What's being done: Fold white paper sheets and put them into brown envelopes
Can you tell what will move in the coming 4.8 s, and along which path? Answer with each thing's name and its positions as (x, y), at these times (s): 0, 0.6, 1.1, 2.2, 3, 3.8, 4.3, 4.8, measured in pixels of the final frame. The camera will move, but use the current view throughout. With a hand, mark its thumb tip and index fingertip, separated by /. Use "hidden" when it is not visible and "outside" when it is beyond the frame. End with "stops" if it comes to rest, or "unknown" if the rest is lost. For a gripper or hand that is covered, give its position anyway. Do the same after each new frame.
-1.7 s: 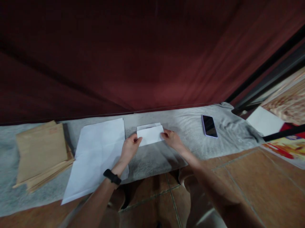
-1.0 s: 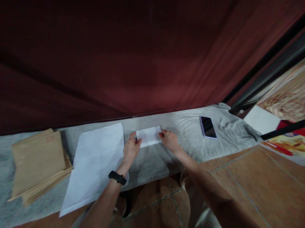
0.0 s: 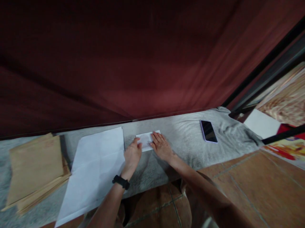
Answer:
folded white paper sheet: (149, 141) (148, 139) (150, 140) (149, 141) (149, 141) (152, 136) (156, 132) (155, 147)
left hand: (139, 144)/(139, 140) (150, 144)/(149, 137) (149, 145)/(146, 136) (144, 147)/(141, 138) (139, 145)/(136, 137) (145, 137)/(143, 132) (147, 139)/(141, 133) (143, 147)/(142, 134)
right hand: (151, 144)/(151, 135) (153, 145)/(151, 136) (156, 141)/(155, 133) (153, 145)/(152, 135) (151, 154)/(149, 143) (154, 142)/(152, 135) (163, 133)/(160, 133) (167, 136)/(167, 134)

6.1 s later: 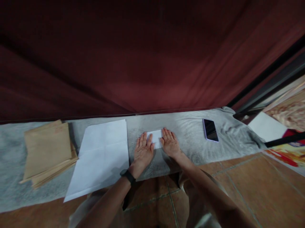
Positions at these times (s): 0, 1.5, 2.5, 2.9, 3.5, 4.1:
right hand: (161, 139)/(162, 131) (163, 142)/(165, 133) (159, 140)/(160, 131) (161, 137)/(161, 129) (155, 141)/(155, 133) (163, 139)/(165, 130)

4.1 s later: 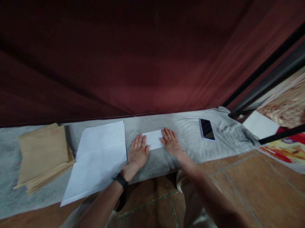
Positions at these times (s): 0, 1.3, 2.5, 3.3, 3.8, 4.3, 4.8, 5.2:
left hand: (147, 147)/(144, 137) (144, 149)/(142, 139) (148, 149)/(144, 138) (145, 136)/(146, 135) (144, 138)/(142, 132) (143, 139)/(144, 134) (152, 143)/(151, 136) (159, 148)/(155, 137)
right hand: (162, 139)/(163, 131) (162, 141)/(162, 133) (162, 136)/(162, 139) (168, 132)/(164, 134) (165, 132)/(165, 137) (166, 138)/(166, 132) (165, 139)/(164, 133) (160, 137)/(158, 132)

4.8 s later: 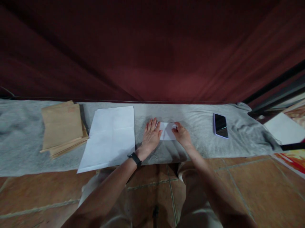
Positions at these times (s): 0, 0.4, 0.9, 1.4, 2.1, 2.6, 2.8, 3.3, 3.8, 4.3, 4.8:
left hand: (160, 131)/(159, 124) (166, 137)/(163, 126) (163, 138)/(164, 128) (164, 139)/(163, 128) (158, 136)/(154, 126) (157, 135)/(155, 125) (156, 135)/(154, 125) (155, 135)/(152, 124) (155, 134)/(152, 124) (157, 136)/(153, 125) (159, 139)/(155, 126)
right hand: (173, 129)/(173, 124) (169, 127)/(167, 121) (163, 133)/(160, 126) (171, 133)/(171, 124) (173, 130)/(174, 122) (162, 136)/(162, 127) (164, 135)/(165, 125) (170, 133)/(171, 124) (172, 133)/(174, 124) (171, 134)/(172, 123) (166, 139)/(167, 127)

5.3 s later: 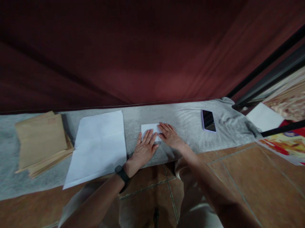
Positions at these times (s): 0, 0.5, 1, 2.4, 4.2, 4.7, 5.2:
folded white paper sheet: (153, 131) (152, 133) (148, 121) (152, 134) (154, 136) stops
brown envelope: (41, 140) (41, 140) (41, 140) (41, 140) (41, 140) (38, 139) (79, 114)
left hand: (157, 145)/(156, 134) (149, 140)/(147, 131) (142, 130)/(139, 116) (159, 148)/(153, 135) (78, 131)/(56, 129) (52, 155)/(23, 158) (117, 126)/(109, 127)
right hand: (159, 135)/(158, 127) (159, 131)/(157, 123) (163, 123)/(160, 124) (156, 137)/(153, 129) (151, 139)/(148, 131) (151, 139)/(148, 131) (150, 133)/(147, 129)

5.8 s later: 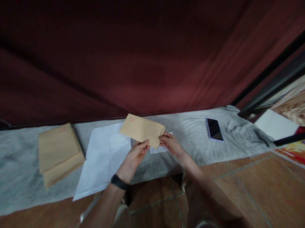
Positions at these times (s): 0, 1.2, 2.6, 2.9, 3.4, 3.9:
brown envelope: (142, 130) (150, 143) (151, 147) (145, 147) (127, 144) (113, 146)
left hand: (151, 141)/(146, 138) (150, 153)/(153, 133) (144, 154)/(153, 138) (139, 155)/(147, 137) (125, 152)/(125, 132) (110, 155)/(109, 137)
right hand: (158, 137)/(157, 136) (162, 139)/(160, 135) (162, 154)/(159, 149) (162, 148)/(157, 143) (162, 140)/(159, 134) (162, 146)/(161, 136)

